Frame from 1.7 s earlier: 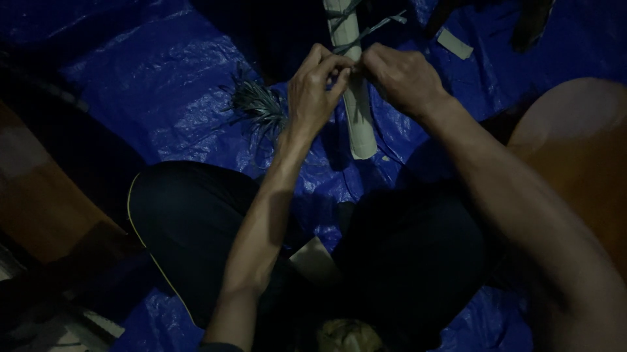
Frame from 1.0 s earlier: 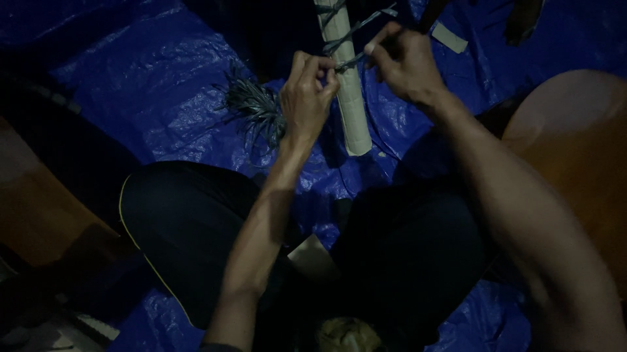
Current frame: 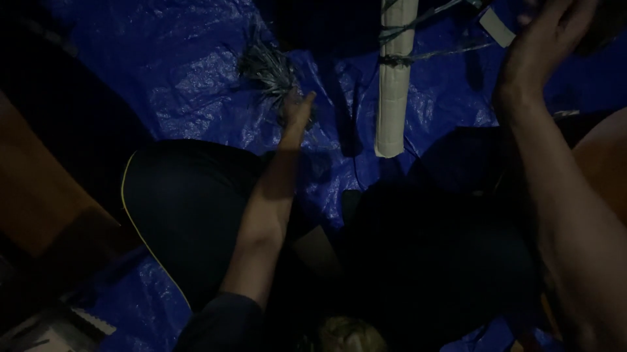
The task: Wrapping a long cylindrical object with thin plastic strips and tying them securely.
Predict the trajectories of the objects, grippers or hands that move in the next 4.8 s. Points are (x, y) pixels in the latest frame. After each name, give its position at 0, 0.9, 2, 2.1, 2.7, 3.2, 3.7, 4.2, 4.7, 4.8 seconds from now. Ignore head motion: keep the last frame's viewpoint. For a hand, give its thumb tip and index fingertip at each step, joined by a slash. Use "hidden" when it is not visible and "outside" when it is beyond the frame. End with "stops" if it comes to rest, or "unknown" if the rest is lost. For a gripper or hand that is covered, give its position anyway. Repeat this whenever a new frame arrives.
bundle of grey-green plastic strips: (274, 76) (298, 42) (321, 59) (321, 59) (329, 66) (327, 60) (331, 68) (333, 58) stops
left hand: (314, 93)/(299, 86) (312, 69)/(300, 68) (329, 81)/(317, 62) (330, 81)/(317, 62) (329, 89)/(324, 67) (328, 92)/(328, 79) (334, 84)/(319, 59) (339, 84)/(315, 43) (330, 86)/(313, 48) (327, 87)/(312, 49)
right hand: (564, 4)/outside (341, 75)/(342, 67) (346, 77)/(349, 64) (348, 78)/(350, 66) (355, 62)/(353, 60) (360, 50)/(364, 51) (344, 83)/(349, 64) (349, 71)/(354, 54) (351, 75)/(355, 56) (352, 75)/(357, 57)

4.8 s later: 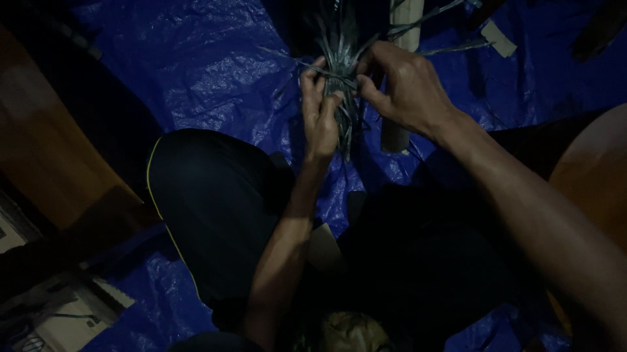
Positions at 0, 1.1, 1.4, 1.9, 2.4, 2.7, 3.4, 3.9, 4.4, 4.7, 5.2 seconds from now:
bundle of grey-green plastic strips: (340, 66) (317, 69) (321, 64) (326, 65) (334, 65) (334, 65) (275, 67) (278, 73) stops
thin grey-green plastic strip: hidden hidden hidden hidden (370, 44) (375, 39) (405, 57) (417, 64) (420, 76) (411, 81) (401, 73)
left hand: (336, 94)/(322, 58) (289, 68)/(303, 83) (292, 75)/(304, 82) (335, 88)/(312, 79) (349, 94)/(324, 81) (348, 94)/(324, 80) (296, 83)/(276, 78) (348, 78)/(336, 49) (376, 78)/(372, 78) (378, 77)/(370, 79) (401, 90)/(394, 87)
right hand: (361, 83)/(366, 67) (355, 98)/(364, 96) (372, 91)/(371, 86) (401, 30)/(401, 34) (371, 53)/(375, 53) (373, 49)/(379, 51) outside (440, 61)/(436, 60) (433, 70)/(429, 70) (438, 81)/(417, 74) (414, 76)/(411, 73)

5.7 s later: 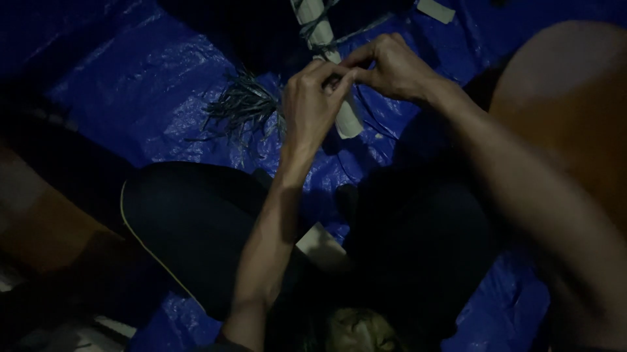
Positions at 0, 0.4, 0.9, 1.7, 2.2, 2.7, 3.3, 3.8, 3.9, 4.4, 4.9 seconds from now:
thin grey-green plastic strip: (343, 74) (357, 71) (358, 72) (343, 72) (344, 69) (342, 71) (331, 72) (330, 69) (335, 68) (344, 62) (346, 62)
left hand: (354, 74)/(345, 73) (362, 81)/(354, 74) (368, 68)/(361, 53) (337, 68)/(335, 73) (340, 69)/(345, 75) (322, 71)/(324, 73) (304, 65)/(303, 70) (320, 71)/(318, 71) (326, 74)/(326, 69) (340, 63)/(339, 54) (333, 70)/(333, 63)
right hand: (347, 77)/(344, 67) (351, 75)/(345, 64) (357, 82)/(351, 76) (348, 75)/(348, 71) (350, 73)/(352, 65) (372, 52)/(369, 60) (350, 63)/(349, 63) (345, 56)/(348, 58) (341, 59)/(344, 60) (338, 69)/(338, 63) (347, 56)/(344, 62)

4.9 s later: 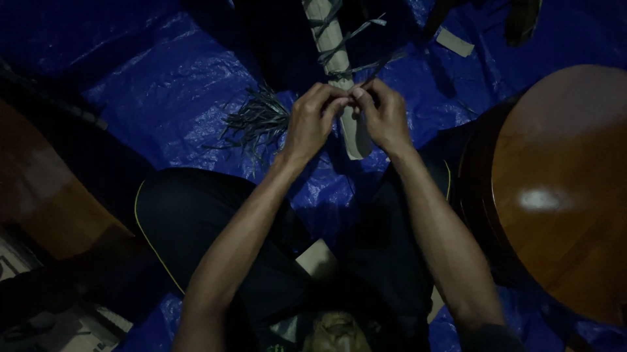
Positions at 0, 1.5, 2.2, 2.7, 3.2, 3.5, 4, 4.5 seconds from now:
left hand: (343, 99)/(343, 93) (348, 91)/(351, 82) (351, 92)/(354, 85) (345, 89)/(340, 85) (333, 90)/(330, 87) (299, 89)/(296, 81) (303, 130)/(297, 127) (300, 123)/(298, 124)
right hand: (357, 88)/(355, 92) (358, 92)/(363, 86) (360, 94)/(363, 89) (360, 94)/(362, 90) (374, 92)/(375, 93) (402, 79)/(405, 76) (418, 80)/(418, 79) (347, 104)/(356, 95)

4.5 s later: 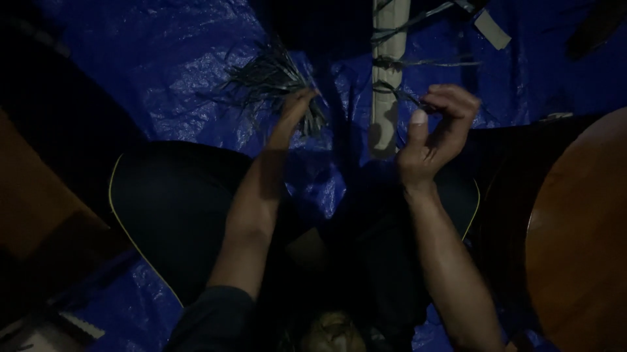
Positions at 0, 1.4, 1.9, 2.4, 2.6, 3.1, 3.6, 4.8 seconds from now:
bundle of grey-green plastic strips: (277, 82) (322, 92) (334, 88) (313, 91) (286, 85) (279, 93) stops
thin grey-green plastic strip: hidden (354, 109) (364, 101) (401, 102) (469, 103) (412, 98) (371, 91) (412, 109)
left hand: (315, 91)/(311, 89) (331, 107)/(332, 121) (335, 109)/(331, 115) (314, 100)/(313, 110) (292, 93)/(289, 97) (364, 95)/(367, 101) (362, 83)/(364, 88) (384, 117)/(385, 109)
right hand: (419, 112)/(430, 100) (364, 110)/(367, 102) (370, 105)/(370, 103) (450, 95)/(440, 102) (538, 109)/(516, 98) (424, 98)/(423, 95) (425, 103)/(426, 96) (426, 106)/(424, 99)

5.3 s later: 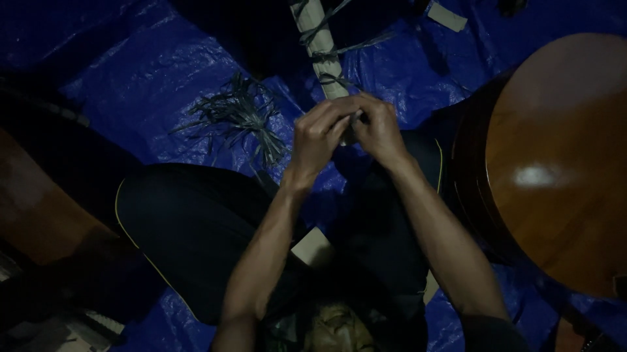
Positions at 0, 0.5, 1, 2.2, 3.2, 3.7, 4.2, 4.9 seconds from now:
thin grey-green plastic strip: (353, 114) (348, 105) (348, 106) (339, 101) (345, 98) (346, 100) (351, 100) (346, 101)
left hand: (350, 115)/(352, 106) (334, 100)/(336, 98) (344, 98)/(347, 113) (315, 94)/(318, 98) (342, 94)/(343, 84) (331, 109)/(328, 114) (345, 106)/(345, 95) (345, 103)/(341, 100)
right hand: (351, 111)/(343, 103) (349, 107)/(345, 104) (355, 110)/(352, 101) (353, 97)/(354, 95) (344, 103)/(342, 95) (349, 92)/(347, 97) (353, 96)/(355, 101) (350, 104)/(355, 93)

